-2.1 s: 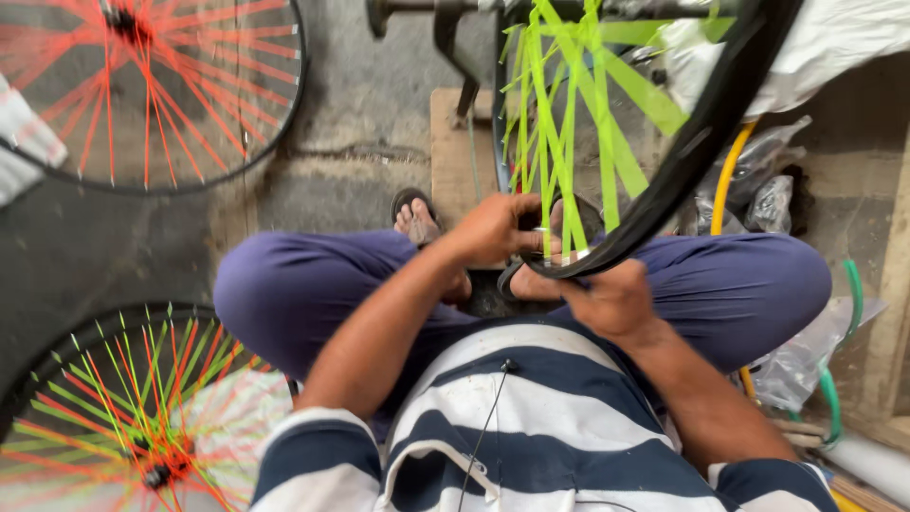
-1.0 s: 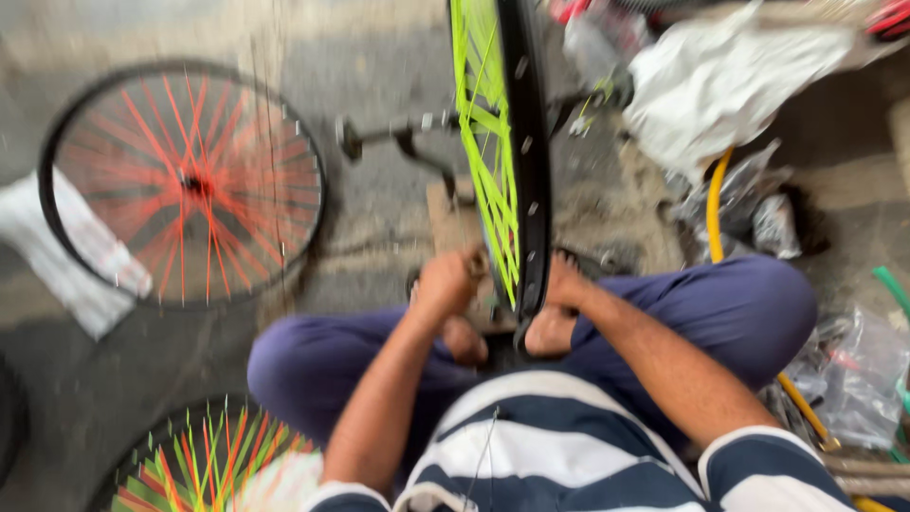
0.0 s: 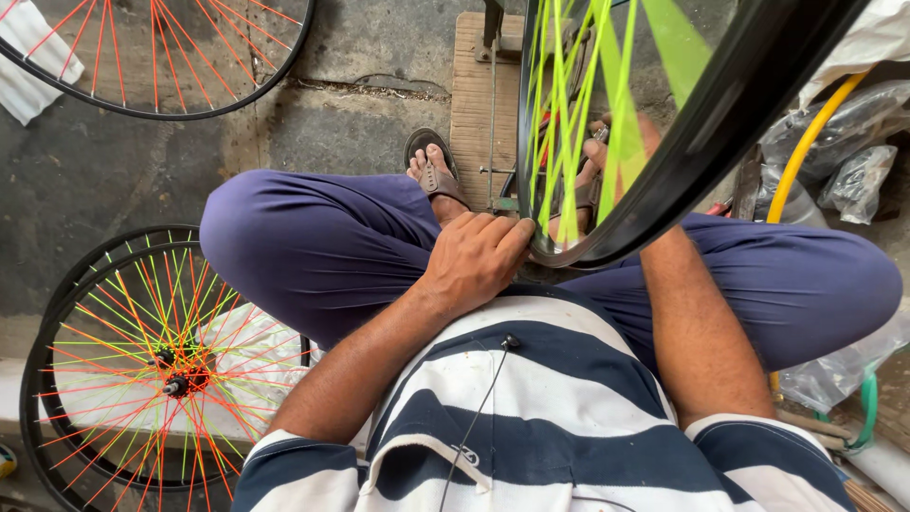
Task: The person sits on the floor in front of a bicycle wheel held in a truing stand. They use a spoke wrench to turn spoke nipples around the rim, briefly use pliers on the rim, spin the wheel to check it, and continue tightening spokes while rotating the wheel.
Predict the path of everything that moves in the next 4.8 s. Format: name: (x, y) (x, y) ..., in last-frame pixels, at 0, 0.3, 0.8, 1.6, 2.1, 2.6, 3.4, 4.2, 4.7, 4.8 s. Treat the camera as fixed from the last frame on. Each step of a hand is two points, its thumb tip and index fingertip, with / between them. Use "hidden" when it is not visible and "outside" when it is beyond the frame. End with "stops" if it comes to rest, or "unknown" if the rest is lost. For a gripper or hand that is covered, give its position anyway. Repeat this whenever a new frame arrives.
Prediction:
black bicycle wheel with neon green spokes: (633, 92) (636, 99) (633, 103) (630, 106) (644, 104) (644, 106) (683, 71) (687, 69) stops
small round metal spoke wrench: hidden hidden (580, 168) hidden hidden (577, 184) (571, 157) (561, 156) (575, 160) (584, 160)
left hand: (524, 252)/(529, 223) (527, 252)/(530, 222) (526, 253)/(529, 225) (564, 290)/(544, 225) (522, 245)/(518, 229) (531, 252)/(531, 229) (575, 120)/(545, 76) (575, 124)/(545, 75) (575, 133)/(549, 84) (571, 124)/(549, 84)
right hand: (585, 140)/(602, 119) (589, 146)/(606, 119) (578, 165)/(572, 166) (562, 207)/(562, 180) (570, 158)/(563, 171) (574, 160)/(576, 178) (562, 168)/(556, 146) (543, 169)/(552, 152) (570, 192)/(573, 172) (586, 173)/(592, 148)

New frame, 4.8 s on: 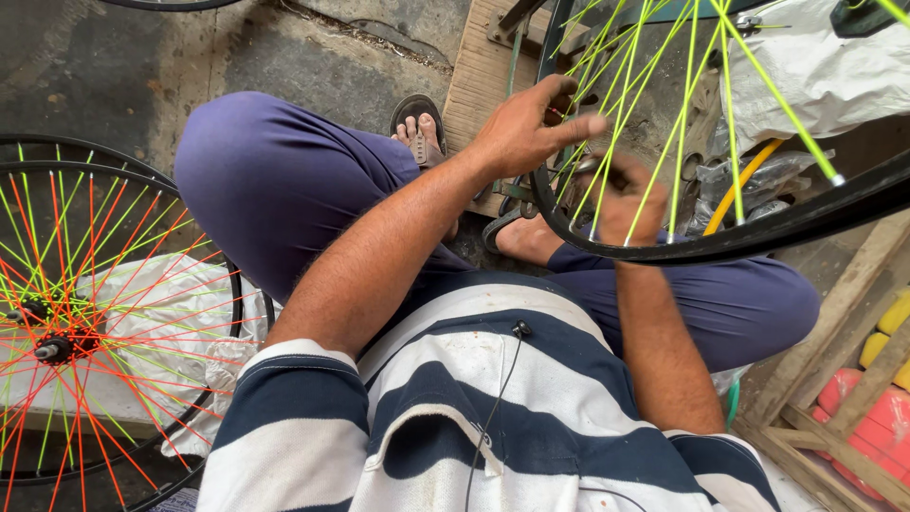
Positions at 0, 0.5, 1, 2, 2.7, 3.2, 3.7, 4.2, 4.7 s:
black bicycle wheel with neon green spokes: (711, 100) (707, 102) (696, 102) (697, 112) (707, 98) (711, 105) (697, 104) (670, 111) (671, 119)
small round metal spoke wrench: (587, 165) (564, 150) (571, 169) (571, 186) (582, 164) (562, 161) (562, 175) hidden hidden
left hand: (598, 128)/(571, 83) (568, 137)/(568, 120) (563, 187)/(557, 150) (560, 180)/(540, 147) (561, 113)/(561, 112) (568, 148)/(570, 134) (554, 191)/(549, 163) (567, 131)/(562, 115) (551, 245)/(561, 222)
right hand: (586, 178)/(597, 155) (556, 167)/(564, 146) (565, 181)/(576, 164) (567, 212)/(575, 198) (584, 176)/(594, 154) (554, 172)/(556, 151) (576, 184)/(577, 169) (545, 148)/(544, 126) (584, 134)/(586, 122)

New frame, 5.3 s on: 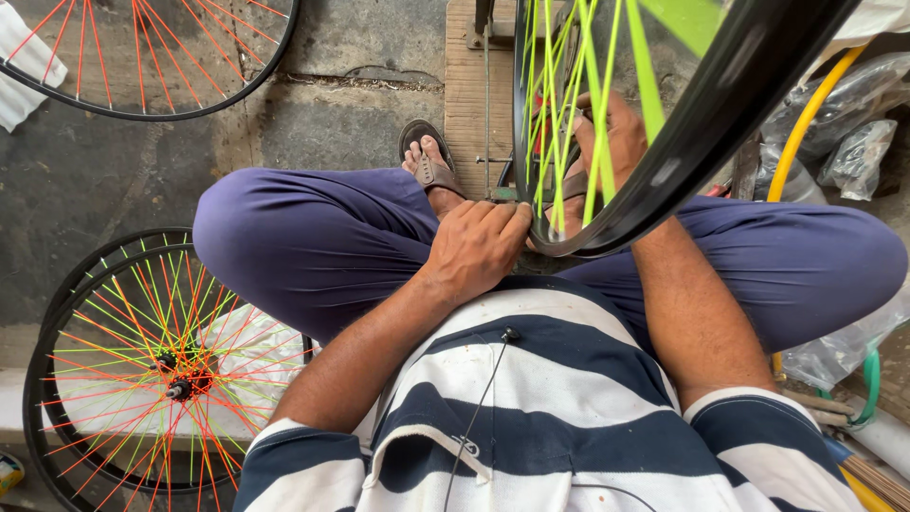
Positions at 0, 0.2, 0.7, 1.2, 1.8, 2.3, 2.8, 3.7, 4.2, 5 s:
black bicycle wheel with neon green spokes: (633, 92) (635, 88) (658, 65) (658, 58) (675, 61) (676, 52) outside (674, 14) (685, 41) (686, 36)
small round metal spoke wrench: (567, 125) (574, 125) (556, 142) (566, 134) (552, 132) (553, 132) hidden hidden hidden (589, 148)
red-handled pliers: (540, 125) (540, 125) (540, 125) hidden hidden hidden (590, 124) (596, 168) (596, 153) hidden
left hand: (523, 234)/(528, 206) (529, 242)/(532, 217) (529, 234)/(537, 210) (541, 109)/(531, 105) (548, 123)/(545, 105) (549, 121)/(548, 104) (547, 125)/(545, 108) (554, 124)/(553, 108) (548, 128)/(546, 112) (549, 127)/(545, 110)
right hand: (580, 123)/(582, 108) (576, 121)/(582, 105) (564, 147)/(557, 125) (570, 142)/(571, 113) (539, 178)/(552, 158) (548, 165)/(554, 144) (568, 110)/(560, 70) (538, 145)/(521, 123) (604, 159)/(599, 142) (584, 150)/(579, 130)

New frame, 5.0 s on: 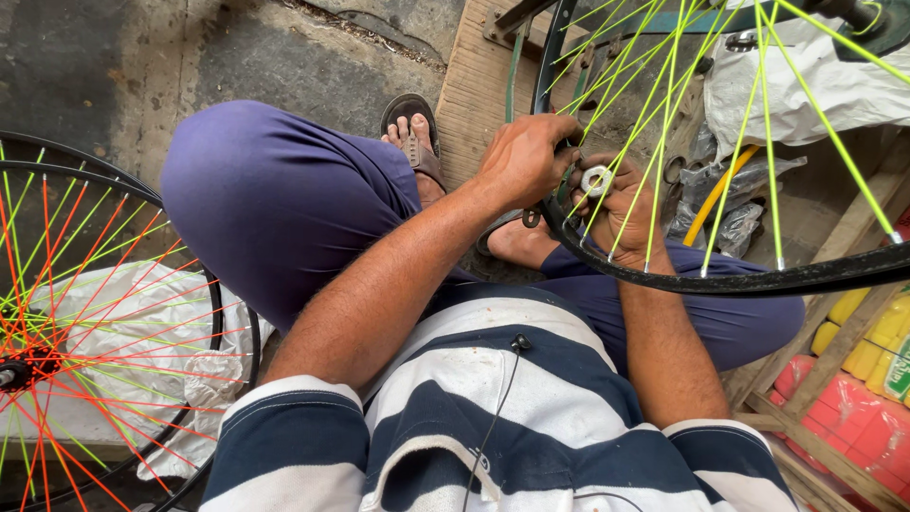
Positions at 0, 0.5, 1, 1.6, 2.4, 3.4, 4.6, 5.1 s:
black bicycle wheel with neon green spokes: (725, 114) (719, 121) (711, 128) (711, 132) (738, 20) outside (726, 101) (724, 107)
small round metal spoke wrench: (596, 181) (592, 184) (573, 182) (572, 181) hidden hidden (578, 164) (576, 172)
left hand: (576, 153)/(574, 135) (576, 153)/(574, 135) (576, 151)/(574, 136) (576, 154)/(574, 138) (552, 192)/(550, 168) (585, 180)/(585, 150) (578, 152)/(580, 137) (577, 161)/(580, 148)
right hand: (591, 181)/(591, 161) (586, 185)/(587, 165) (570, 183)/(570, 166) (574, 189)/(564, 172) (552, 213)/(565, 189) (559, 221)/(571, 202) (569, 185)/(577, 154) (563, 182)/(571, 164)

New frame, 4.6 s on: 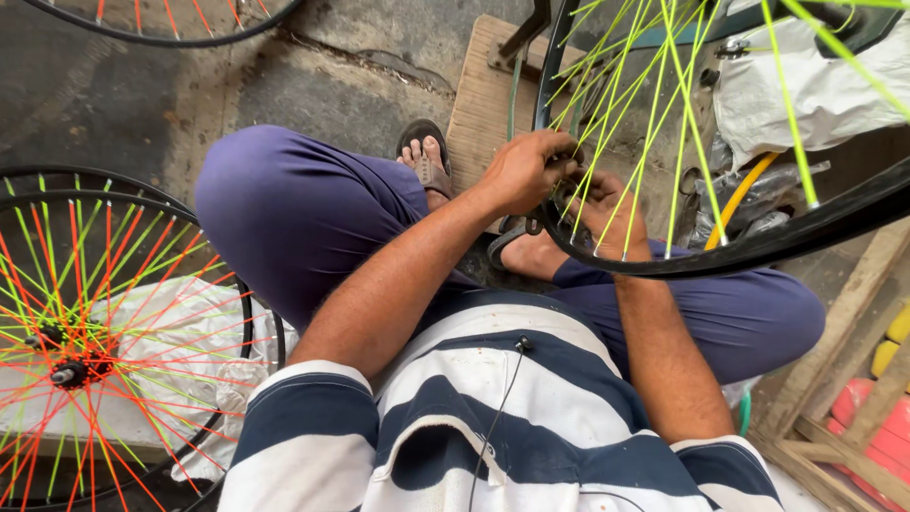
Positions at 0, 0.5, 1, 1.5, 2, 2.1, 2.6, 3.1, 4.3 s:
black bicycle wheel with neon green spokes: (711, 107) (709, 112) (706, 112) (735, 97) (710, 114) (712, 118) (700, 118) (702, 117) (668, 138)
small round metal spoke wrench: (574, 176) (573, 184) (575, 213) (587, 226) (579, 196) (570, 186) (569, 169) (566, 187) (579, 159)
left hand: (572, 165)/(574, 150) (570, 172)/(574, 160) (573, 208)/(567, 182) (579, 233)/(600, 221) (580, 192)/(558, 168) (580, 162)/(556, 160) (566, 164)/(568, 148) (562, 203)/(561, 178) (537, 251)/(554, 216)
right hand: (566, 196)/(573, 167) (561, 194)/(568, 177) (561, 241)/(570, 221) (586, 269)/(594, 261) (567, 216)/(573, 186) (564, 216)/(571, 187) (564, 191)/(560, 171) (574, 196)/(580, 182) (588, 146)/(589, 140)

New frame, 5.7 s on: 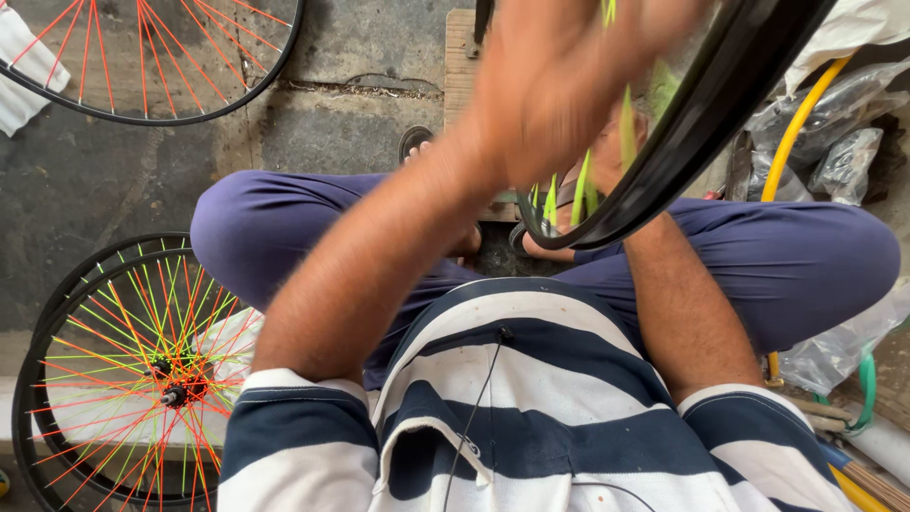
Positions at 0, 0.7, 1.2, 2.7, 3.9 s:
black bicycle wheel with neon green spokes: (661, 100) (634, 93) (634, 91) (636, 88) (630, 95)
left hand: (624, 59)/outside (496, 166)/(492, 169) (498, 164)/(502, 160) (495, 156)/(500, 153) (532, 238)/(527, 220)

